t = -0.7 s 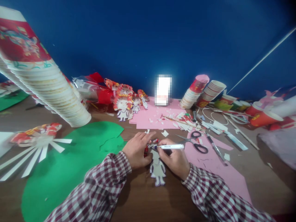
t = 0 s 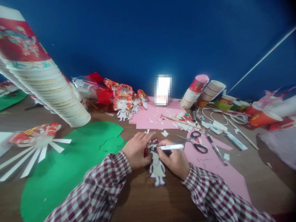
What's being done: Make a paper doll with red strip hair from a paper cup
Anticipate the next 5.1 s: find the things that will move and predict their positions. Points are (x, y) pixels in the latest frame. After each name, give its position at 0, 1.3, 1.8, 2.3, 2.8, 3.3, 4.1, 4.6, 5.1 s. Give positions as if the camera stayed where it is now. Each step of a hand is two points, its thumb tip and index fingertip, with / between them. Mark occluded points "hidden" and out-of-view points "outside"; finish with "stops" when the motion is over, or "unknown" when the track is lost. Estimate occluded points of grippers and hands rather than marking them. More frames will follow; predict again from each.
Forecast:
white marker pen: (169, 147) (171, 146) (170, 145) (179, 141) (176, 140) (176, 140) (177, 139) (175, 140) (175, 140)
right hand: (160, 148)/(158, 149) (161, 148)/(160, 148) (161, 147)/(160, 148) (169, 143)/(168, 143) (166, 142)/(166, 146) (166, 142)/(165, 145) (167, 141)/(166, 145) (165, 142)/(165, 146) (165, 143)/(164, 146)

